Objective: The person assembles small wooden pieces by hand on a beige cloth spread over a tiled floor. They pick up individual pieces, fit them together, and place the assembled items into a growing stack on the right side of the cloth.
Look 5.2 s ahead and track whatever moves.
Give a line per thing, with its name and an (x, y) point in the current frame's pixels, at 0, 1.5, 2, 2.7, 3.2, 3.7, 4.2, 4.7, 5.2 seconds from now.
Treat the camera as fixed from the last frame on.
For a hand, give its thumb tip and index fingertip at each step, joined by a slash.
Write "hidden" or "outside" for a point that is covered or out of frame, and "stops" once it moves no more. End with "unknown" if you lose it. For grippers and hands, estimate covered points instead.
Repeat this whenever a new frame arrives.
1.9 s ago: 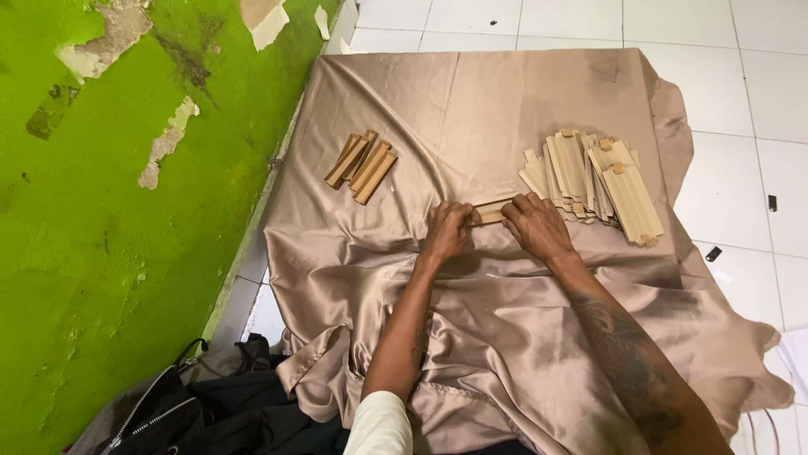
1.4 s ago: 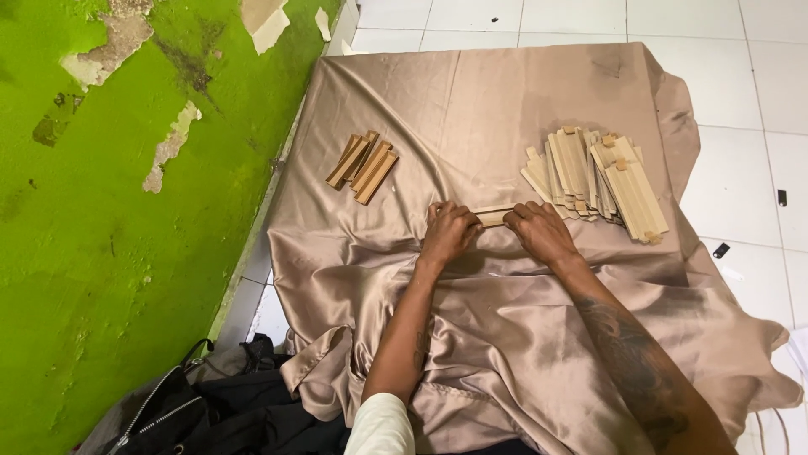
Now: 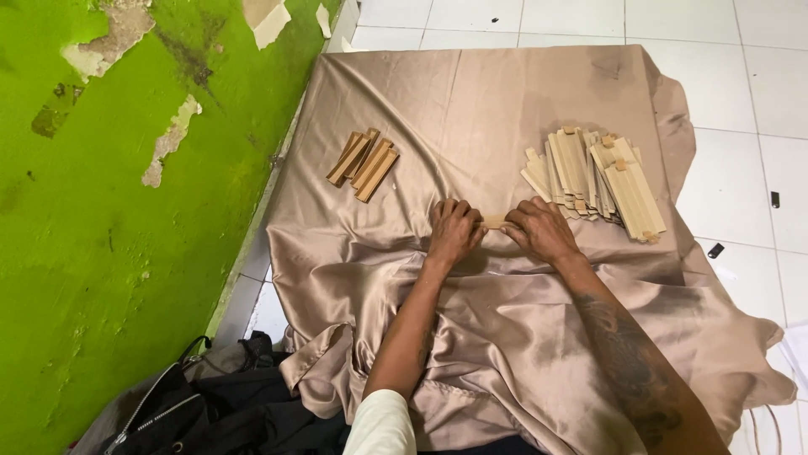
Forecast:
left hand: (483, 229)/(476, 222) (494, 229)/(488, 218) (492, 244)/(497, 227) (509, 252)/(499, 222) (505, 259)/(500, 223) (494, 253)/(498, 220) (478, 237)/(485, 220) (480, 256)/(484, 223) (481, 250)/(484, 222)

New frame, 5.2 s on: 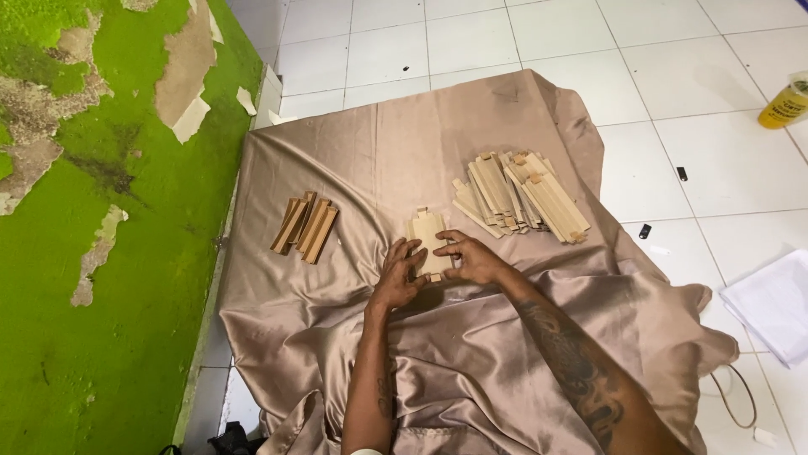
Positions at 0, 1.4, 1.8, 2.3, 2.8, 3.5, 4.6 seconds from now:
left hand: (431, 280)/(428, 252) (426, 259)/(416, 237) (419, 259)/(416, 240) (436, 282)/(419, 243) (439, 275)/(419, 242) (409, 268)/(413, 268) (433, 281)/(432, 255)
right hand: (445, 275)/(433, 254) (443, 290)/(427, 255) (433, 270)/(428, 254) (435, 258)/(431, 252) (435, 255)/(431, 250) (435, 238)/(442, 204) (451, 269)/(441, 261)

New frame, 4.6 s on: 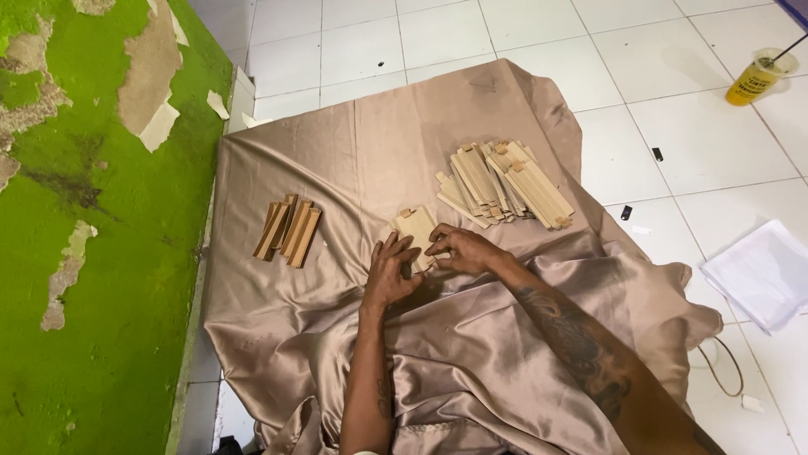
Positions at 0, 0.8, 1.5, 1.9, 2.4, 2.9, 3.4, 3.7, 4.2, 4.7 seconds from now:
tan cardboard box blank: (418, 239) (414, 232) (412, 232) (412, 230) (412, 231) (412, 232) (413, 233) (429, 254) (423, 251) (421, 250)
left hand: (423, 278)/(421, 251) (419, 259)/(423, 253) (425, 260)/(419, 254) (421, 257)/(418, 251) (423, 259)/(420, 249) (418, 262)/(420, 259) (419, 266)/(410, 247) (408, 271)/(418, 255) (393, 253)/(391, 247) (388, 246)/(384, 244)
right hand: (440, 264)/(430, 257) (432, 256)/(430, 253) (430, 259)/(430, 254) (421, 255)/(430, 251) (432, 254)/(430, 250) (428, 260)/(429, 255) (431, 265)/(429, 265) (432, 248)/(430, 219) (438, 239)/(449, 207) (448, 233)/(447, 222)

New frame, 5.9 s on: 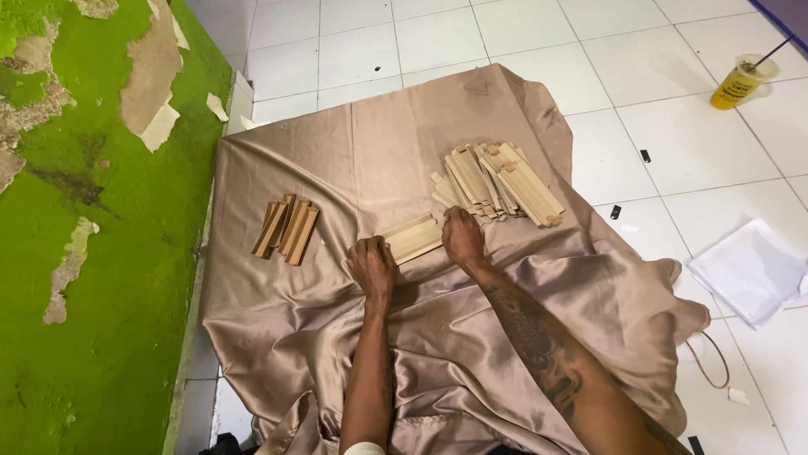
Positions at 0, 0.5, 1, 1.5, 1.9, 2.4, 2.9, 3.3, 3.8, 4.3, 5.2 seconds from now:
right hand: (447, 222)/(445, 215) (434, 226)/(437, 221) (434, 228)/(434, 224) (451, 229)/(440, 222) (453, 233)/(441, 224) (447, 232)/(444, 226) (443, 234)/(440, 222) (442, 236)/(438, 233) (440, 229)/(444, 215) (446, 225)/(438, 221) (434, 234)/(432, 230)

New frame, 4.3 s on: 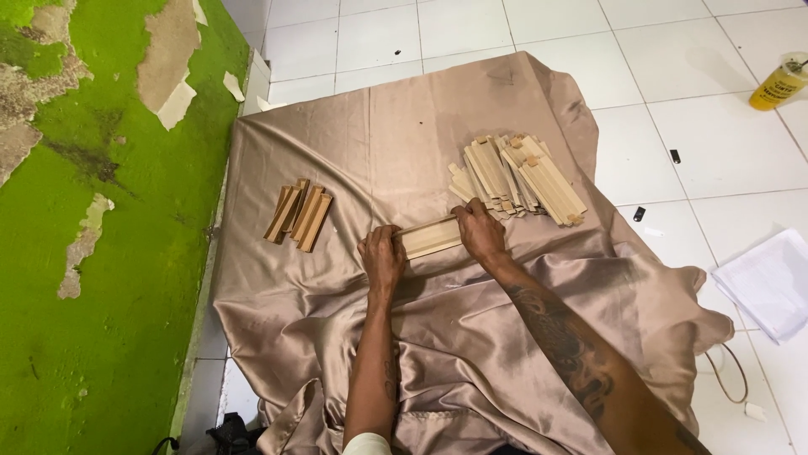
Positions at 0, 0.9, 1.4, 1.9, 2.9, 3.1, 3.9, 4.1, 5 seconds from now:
left hand: (396, 243)/(399, 233) (409, 237)/(410, 232) (396, 247)/(406, 237) (404, 244)/(409, 240) (417, 258)/(414, 245) (413, 247)/(413, 248) (415, 249)/(415, 243) (415, 245)/(415, 244) (435, 241)/(436, 232)
right hand: (460, 220)/(453, 215) (448, 229)/(447, 225) (450, 226)/(444, 226) (456, 229)/(454, 229) (448, 245)/(449, 235) (446, 243)/(448, 238) (438, 244)/(440, 238) (442, 239)/(441, 235) (448, 235)/(445, 229)

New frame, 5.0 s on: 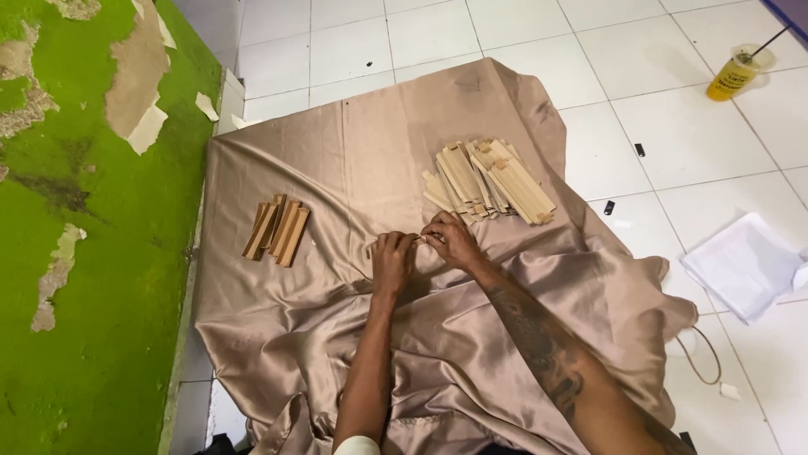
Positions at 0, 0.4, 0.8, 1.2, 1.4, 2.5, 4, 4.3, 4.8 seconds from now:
left hand: (413, 247)/(414, 238) (403, 245)/(403, 237) (407, 246)/(404, 237) (410, 244)/(405, 235) (410, 244)/(404, 235) (410, 245)/(405, 235) (391, 253)/(385, 234) (395, 256)/(391, 241) (404, 247)/(398, 239)
right hand: (425, 240)/(423, 235) (431, 236)/(427, 230) (428, 235)/(426, 234) (428, 237)/(422, 229) (429, 235)/(421, 225) (417, 233)/(418, 222) (410, 255)/(403, 234) (431, 247)/(421, 236) (430, 243)/(428, 238)

